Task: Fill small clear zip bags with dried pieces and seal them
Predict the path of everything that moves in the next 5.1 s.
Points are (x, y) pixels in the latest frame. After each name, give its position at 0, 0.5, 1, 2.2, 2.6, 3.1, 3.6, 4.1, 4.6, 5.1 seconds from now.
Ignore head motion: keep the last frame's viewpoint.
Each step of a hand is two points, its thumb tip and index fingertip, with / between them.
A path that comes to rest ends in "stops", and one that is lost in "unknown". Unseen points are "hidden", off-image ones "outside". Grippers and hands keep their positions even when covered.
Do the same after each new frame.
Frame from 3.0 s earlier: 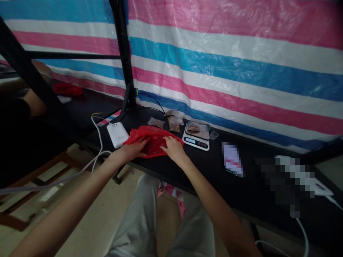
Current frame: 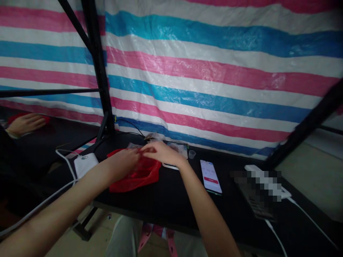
small clear zip bag: (178, 148) (173, 150) (184, 166) (183, 169) (184, 169) (187, 169) (189, 171) (188, 163) (185, 137) (149, 139)
left hand: (139, 165)/(143, 159) (184, 161)/(188, 158) (185, 154)/(184, 148) (182, 155)/(183, 159) (180, 156)/(183, 159) (184, 157)/(187, 158) (184, 158)/(188, 160) (184, 155)/(186, 155) (195, 170)/(192, 177) (199, 180)/(203, 171)
right hand: (147, 155)/(143, 152) (181, 146)/(183, 149) (191, 154)/(188, 156) (188, 157)/(187, 158) (186, 158)/(186, 160) (187, 159)/(188, 159) (188, 160)/(188, 160) (191, 156)/(191, 158) (184, 128)/(184, 130) (166, 129)/(163, 125)

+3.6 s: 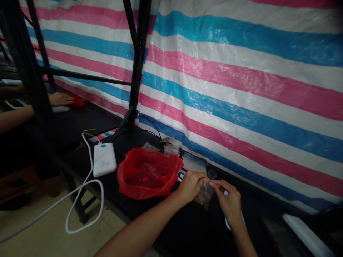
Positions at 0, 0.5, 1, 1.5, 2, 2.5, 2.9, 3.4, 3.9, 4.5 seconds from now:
small clear zip bag: (205, 193) (206, 183) (207, 151) (166, 142) stops
small clear zip bag: (171, 149) (171, 149) (171, 149) (171, 149) (171, 149) (171, 149) (172, 149) (185, 153) (199, 171) (198, 170)
left hand: (205, 178)/(210, 181) (207, 175)/(209, 175) (220, 199)/(212, 205) (222, 214)/(228, 202) (217, 197)/(209, 203) (206, 178)/(203, 188) (190, 161)/(190, 173) (192, 158)/(192, 165) (203, 168)/(199, 171) (203, 166)/(198, 170)
right hand: (210, 181)/(209, 181) (216, 178)/(215, 180) (214, 143)/(213, 145) (192, 138)/(189, 133) unknown

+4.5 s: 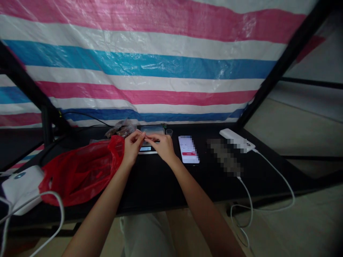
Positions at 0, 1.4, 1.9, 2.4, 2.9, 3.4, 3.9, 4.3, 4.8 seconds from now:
small clear zip bag: (145, 139) (152, 139) (147, 140) (131, 137) (73, 151) (70, 159) (77, 157) (81, 156) (85, 154)
left hand: (146, 134)/(145, 139) (150, 141)/(150, 146) (146, 139)/(145, 145) (123, 132)/(120, 139) (50, 152)/(64, 146) (67, 151)/(73, 149) (72, 150)/(75, 151) (73, 153)/(77, 151) (72, 154)/(78, 152)
right hand: (146, 139)/(144, 138) (157, 134)/(154, 132) (150, 139)/(145, 134) (143, 133)/(134, 137) (85, 140)/(85, 137) (81, 148)/(79, 146) (84, 141)/(83, 141) (219, 135)/(214, 130) (230, 148)/(225, 145)

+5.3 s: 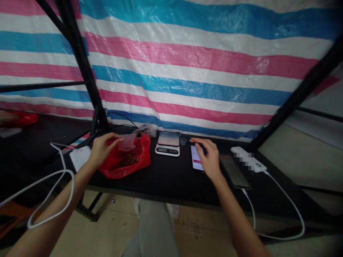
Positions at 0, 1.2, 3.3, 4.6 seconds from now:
small clear zip bag: (127, 142) (112, 134) (164, 144) (169, 141)
left hand: (123, 140)/(122, 139) (107, 132)/(106, 131) (166, 183)/(168, 176) (163, 135)/(163, 136)
right hand: (196, 144)/(191, 140) (119, 139)/(123, 140) (170, 143)/(168, 142) (176, 140)/(175, 140)

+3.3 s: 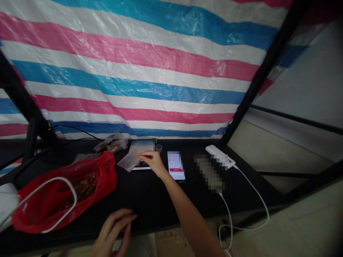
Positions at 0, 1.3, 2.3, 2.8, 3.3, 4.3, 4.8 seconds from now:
small clear zip bag: (132, 158) (138, 154) (141, 163) (142, 162) (142, 162) (142, 166) (143, 166)
left hand: (134, 213)/(136, 203) (130, 148)/(131, 149) (140, 152)/(141, 152) (139, 151)/(139, 153) (138, 152)/(139, 153) (143, 155)/(144, 156) (144, 155)/(144, 157)
right hand: (139, 156)/(138, 156) (146, 152)/(147, 151) (148, 154)/(148, 153) (150, 152)/(150, 153) (150, 152)/(150, 152) (146, 154)/(146, 154) (147, 154)/(146, 154)

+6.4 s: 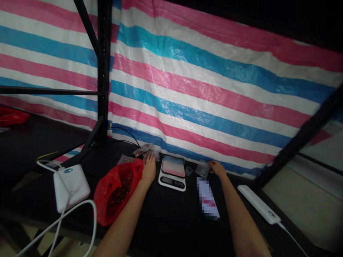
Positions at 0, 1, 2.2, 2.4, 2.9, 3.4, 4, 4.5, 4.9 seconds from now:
small clear zip bag: (152, 156) (170, 165) (176, 167) (173, 166) (152, 160) (129, 166) (121, 168) (122, 170) (119, 172)
left hand: (154, 163)/(157, 156) (172, 162)/(170, 163) (174, 167)/(173, 171) (169, 164)/(168, 168) (141, 156)/(140, 162) (96, 175)/(106, 171) (120, 167)/(121, 162) (120, 164)/(120, 163) (118, 165)/(119, 164)
right hand: (209, 162)/(209, 162) (172, 168)/(170, 161) (177, 167)/(176, 168) (179, 166)/(178, 168) (158, 166)/(152, 164) (136, 167)/(136, 166) (127, 164)/(123, 161) (131, 160)/(130, 160) (126, 165)/(124, 160)

